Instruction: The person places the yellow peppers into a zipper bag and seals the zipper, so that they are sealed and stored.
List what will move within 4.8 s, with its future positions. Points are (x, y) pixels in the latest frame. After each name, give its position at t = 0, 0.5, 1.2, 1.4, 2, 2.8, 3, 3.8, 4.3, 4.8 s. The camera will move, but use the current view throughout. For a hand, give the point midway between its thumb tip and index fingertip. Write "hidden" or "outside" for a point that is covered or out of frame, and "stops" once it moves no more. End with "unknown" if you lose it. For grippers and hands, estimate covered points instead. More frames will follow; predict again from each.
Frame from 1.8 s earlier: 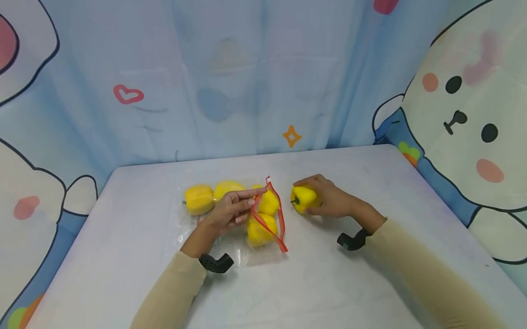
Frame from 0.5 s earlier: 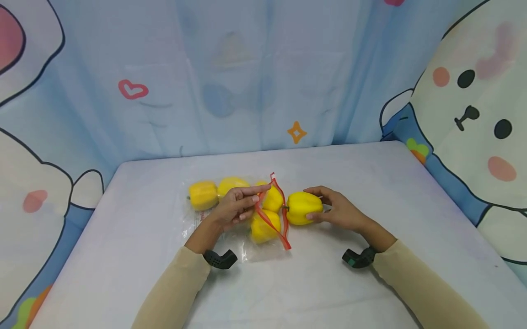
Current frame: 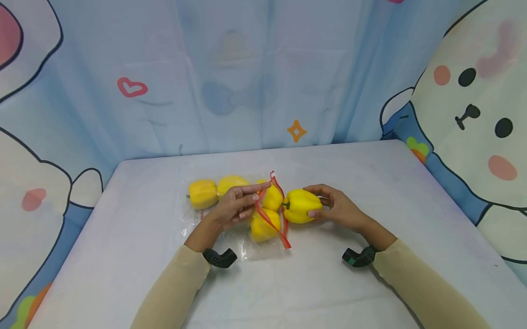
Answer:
yellow bell pepper: (302, 207) (304, 204) (300, 207) (299, 207) (301, 207) (304, 207) (303, 208) (297, 212) (294, 213) (292, 213)

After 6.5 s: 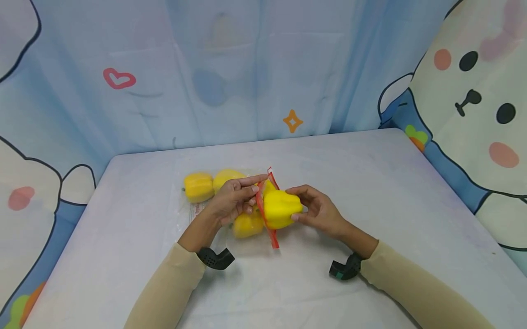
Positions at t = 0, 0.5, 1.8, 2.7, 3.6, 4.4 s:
yellow bell pepper: (281, 208) (281, 218) (281, 210) (283, 218) (269, 233) (260, 231)
left hand: (278, 182) (279, 185) (278, 184) (279, 192) (275, 199) (274, 200)
right hand: (303, 203) (304, 212) (303, 201) (301, 205) (292, 222) (288, 224)

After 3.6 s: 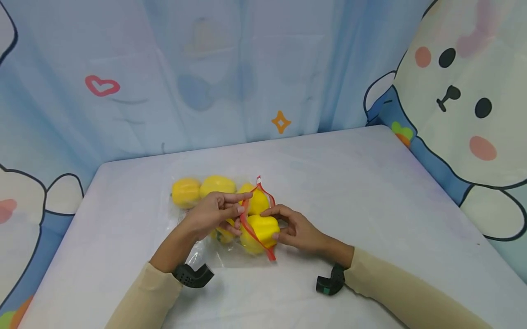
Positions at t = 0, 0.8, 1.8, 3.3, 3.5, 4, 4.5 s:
yellow bell pepper: (259, 234) (250, 233) (244, 235) (244, 234) (244, 234) (244, 233) (248, 229)
left hand: (264, 200) (263, 202) (266, 200) (280, 172) (277, 173) (275, 165) (275, 159)
right hand: (281, 222) (278, 224) (274, 226) (279, 176) (276, 175) (272, 168) (274, 165)

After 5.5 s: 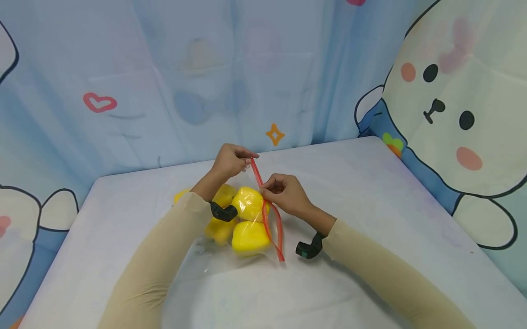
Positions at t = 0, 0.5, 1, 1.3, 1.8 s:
right hand: (275, 190) (281, 198) (283, 200) (280, 197) (283, 205)

